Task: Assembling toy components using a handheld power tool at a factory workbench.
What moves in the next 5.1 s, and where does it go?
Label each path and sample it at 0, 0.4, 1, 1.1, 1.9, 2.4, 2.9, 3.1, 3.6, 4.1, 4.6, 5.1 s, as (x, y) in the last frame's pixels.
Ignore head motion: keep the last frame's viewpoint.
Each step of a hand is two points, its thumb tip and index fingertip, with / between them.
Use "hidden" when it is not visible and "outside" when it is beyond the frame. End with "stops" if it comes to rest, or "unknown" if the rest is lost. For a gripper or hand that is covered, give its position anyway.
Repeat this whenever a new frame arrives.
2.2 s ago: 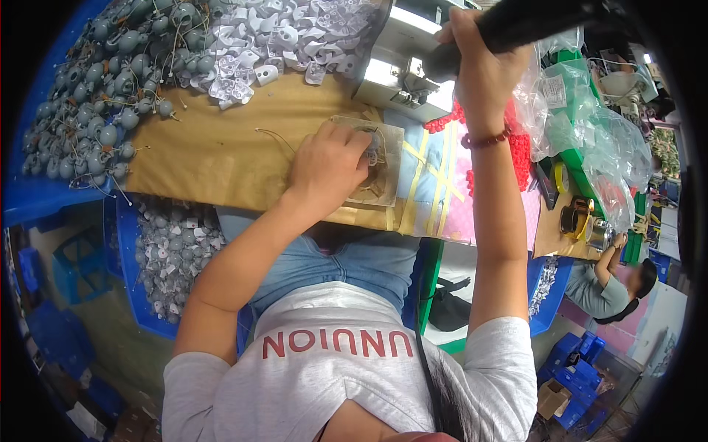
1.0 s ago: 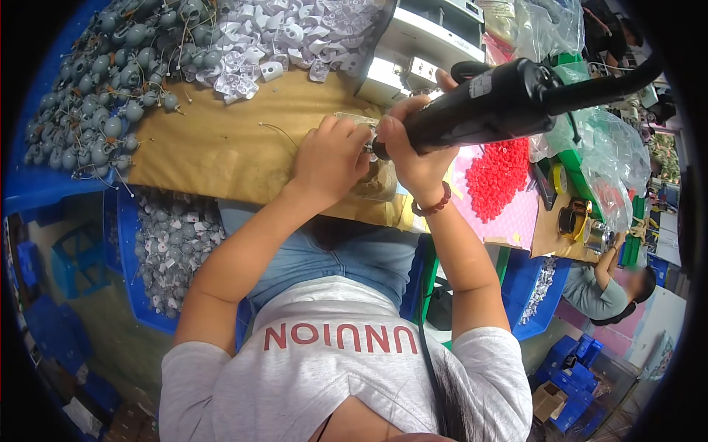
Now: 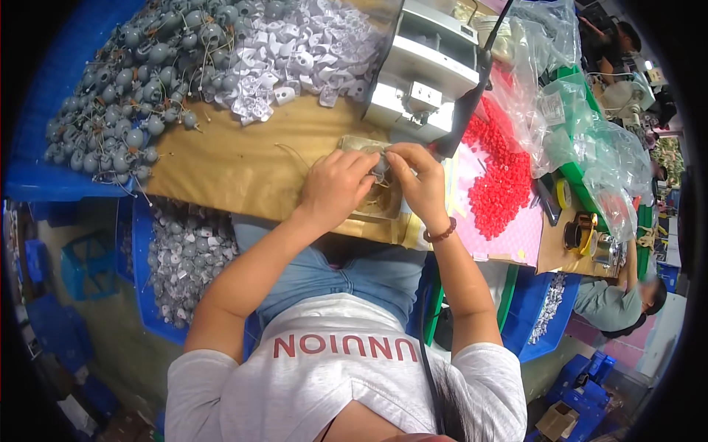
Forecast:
grey ball toy part with wire and white shell: (379, 166) (381, 164) (200, 194) (185, 259) hidden hidden hidden hidden hidden hidden hidden hidden
white plastic shell: hidden hidden hidden hidden hidden (297, 144) (326, 153) (338, 158) (371, 170) stops
grey ball toy part with wire: hidden hidden hidden hidden hidden hidden hidden hidden hidden hidden outside (401, 87)
left hand: (372, 180)/(378, 159) (371, 180)/(377, 160) (201, 217)/(195, 188) (179, 272)/(176, 253) (347, 108)/(356, 92) (305, 152)/(305, 136) (368, 191)/(384, 181) (375, 188)/(395, 166) (369, 179)/(367, 162) (273, 57)/(275, 39) (250, 2)/outside (385, 120)/(438, 49)
right hand: (391, 157)/(391, 150) (396, 129)/(393, 133) (475, 135)/(466, 130) (487, 140)/(479, 136) (490, 143)/(491, 136) (494, 151)/(493, 144) (429, 172)/(423, 163) (422, 175)/(423, 165) (390, 178)/(395, 172) (381, 187)/(376, 174) (409, 176)/(409, 159) (409, 133)/(402, 94)

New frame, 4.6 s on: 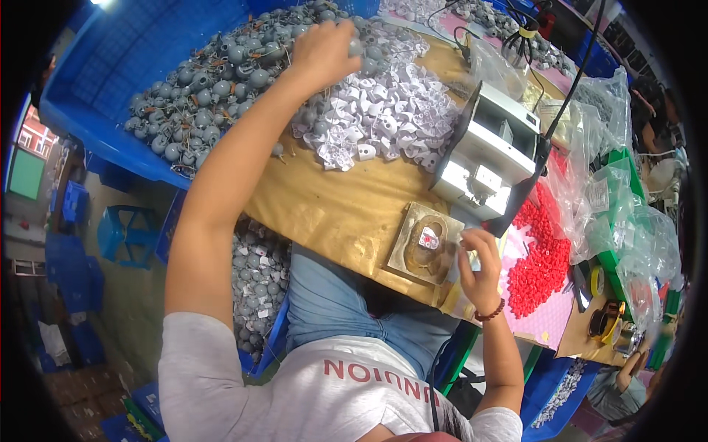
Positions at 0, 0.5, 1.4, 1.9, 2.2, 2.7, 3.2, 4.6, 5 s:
black electric screwdriver: (522, 188) (522, 188) (522, 188) (522, 188) (522, 188) (522, 188) (522, 188) (521, 173) (515, 196)
grey ball toy part with wire: (354, 48) (471, 180) hidden hidden (468, 258) (463, 233) (437, 228) stops
left hand: (352, 57)/(350, 37) (455, 209)/(504, 158) (405, 276)/(418, 272) (412, 253)/(426, 241) (408, 252)/(431, 241) (409, 252)/(429, 242) (414, 250)/(426, 237) (427, 244)/(435, 226) (428, 242)/(433, 226)
right hand: (461, 249)/(464, 235) (469, 216)/(471, 182) (436, 256)/(433, 242) (450, 262)/(440, 248) (465, 269)/(467, 252) (462, 241)/(461, 223) (435, 237)/(447, 215) (482, 168)/(494, 169) (460, 195)/(474, 197)

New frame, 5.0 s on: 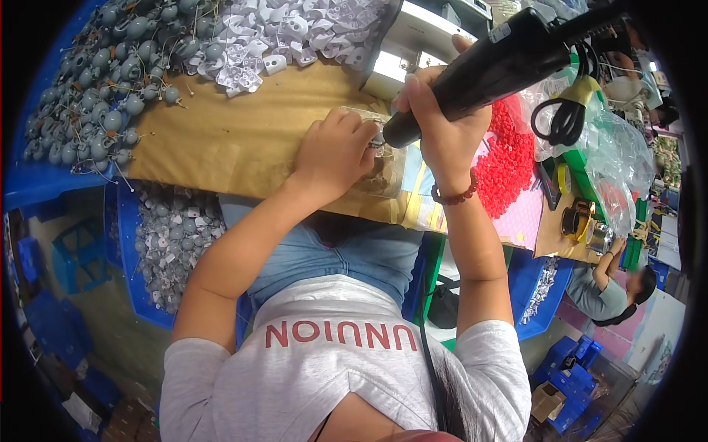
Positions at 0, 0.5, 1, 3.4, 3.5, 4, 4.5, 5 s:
black electric screwdriver: (481, 77) (479, 110) (484, 94) (475, 84) stops
white plastic shell: (376, 145) (372, 146) (374, 147) (377, 150) (378, 150) (243, 192) hidden hidden
grey ball toy part with wire: (377, 134) (375, 133) (377, 133) (384, 137) (385, 137) (248, 178) hidden hidden
left hand: (369, 152)/(371, 131) (366, 155)/(372, 133) (367, 149)/(368, 125) (370, 157)/(377, 133) (371, 156)/(378, 132) (239, 203)/(234, 175) (153, 193)/(149, 186) (237, 286)/(237, 281)
right hand: (402, 83)/(422, 84) (392, 117)/(435, 72) (421, 89)/(461, 55) (407, 103)/(402, 104) (409, 102)/(402, 103) (439, 138)/(429, 129) (493, 135)/(495, 126) (485, 139)/(489, 128)

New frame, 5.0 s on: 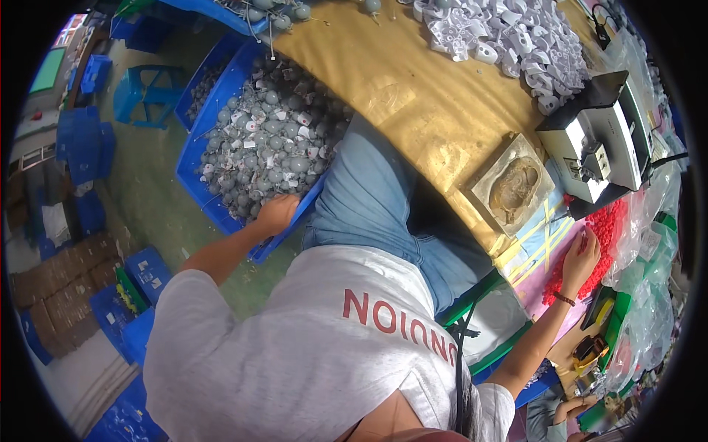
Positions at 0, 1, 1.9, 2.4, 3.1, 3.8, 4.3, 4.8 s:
white plastic shell: hidden hidden hidden hidden (483, 112) (511, 174) (522, 179) (523, 183)
left hand: (297, 208)/(299, 204) (293, 138)/(280, 118) (328, 128)/(338, 123) (508, 65)/(527, 62) (464, 114)/(479, 108) (500, 181)/(517, 168) (521, 163)/(540, 136) outside
right hand: (582, 236)/(589, 229) (586, 253)/(593, 245) (589, 264)/(596, 260) (586, 242)/(586, 240) (545, 242)/(550, 238) (533, 232)/(537, 231) (511, 192)/(521, 191) (526, 207)/(543, 194)

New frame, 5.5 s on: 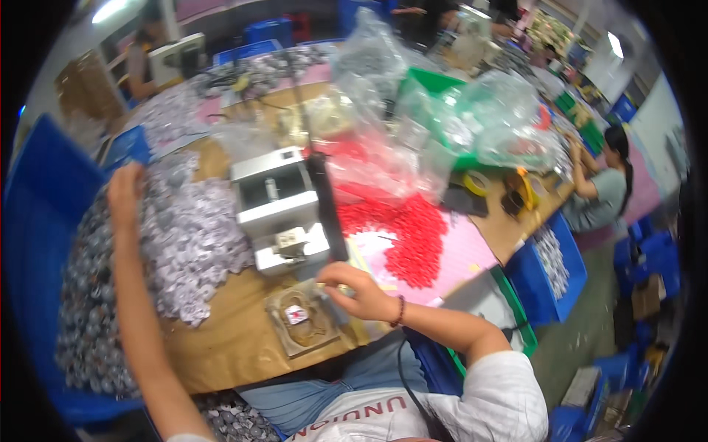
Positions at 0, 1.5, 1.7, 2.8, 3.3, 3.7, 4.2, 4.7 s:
grey ball toy part with wire: hidden (301, 346) (288, 340) (303, 291) (311, 288) (305, 295) (302, 297) (298, 301)
left hand: (170, 186)/(162, 175) (310, 350)/(299, 333) (295, 345)/(288, 327) (299, 334)/(297, 314) (302, 332)/(300, 314) (303, 333)/(300, 316) (301, 331)/(298, 318) (300, 317)/(293, 301)
right hand: (326, 292)/(317, 275) (318, 319)/(297, 314) (321, 319)/(308, 313) (309, 301)/(297, 280) (309, 299)/(302, 277) (311, 299)/(298, 287) (302, 308)/(307, 291) (330, 225)/(334, 203)

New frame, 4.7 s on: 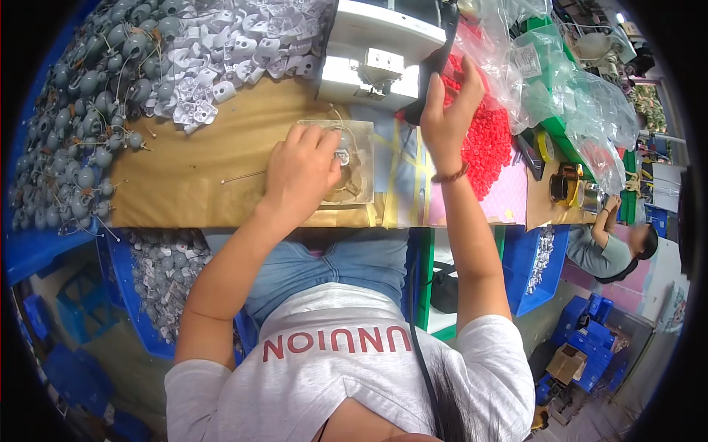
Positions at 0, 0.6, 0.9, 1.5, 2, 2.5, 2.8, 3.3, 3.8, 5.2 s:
black electric screwdriver: (434, 66) (481, 18) (423, 21) (436, 69) (443, 112) (438, 82) (457, 80) (437, 67) stops
white plastic shell: (342, 157) (341, 157) (343, 157) (343, 157) (338, 157) (337, 155) (340, 158) (342, 159) (213, 280) hidden
grey ball toy part with wire: (342, 143) (342, 142) (343, 143) (343, 145) (341, 144) (339, 141) (343, 143) (343, 146) (220, 269) hidden
left hand: (334, 163)/(337, 139) (333, 163)/(337, 139) (336, 164)/(338, 140) (338, 165)/(335, 142) (335, 163)/(337, 143) (334, 161)/(331, 134) (337, 164)/(336, 139) (337, 166)/(339, 141) (221, 273)/(225, 250) (331, 170)/(336, 143)
right hand: (431, 79)/(452, 59) outside (373, 17)/(402, 2) (347, 103)/(377, 59) (344, 137)/(372, 89) (371, 99)/(393, 63) (455, 87)/(465, 78) (340, 122)/(337, 118) (420, 131)/(414, 118) (365, 155)/(367, 149)

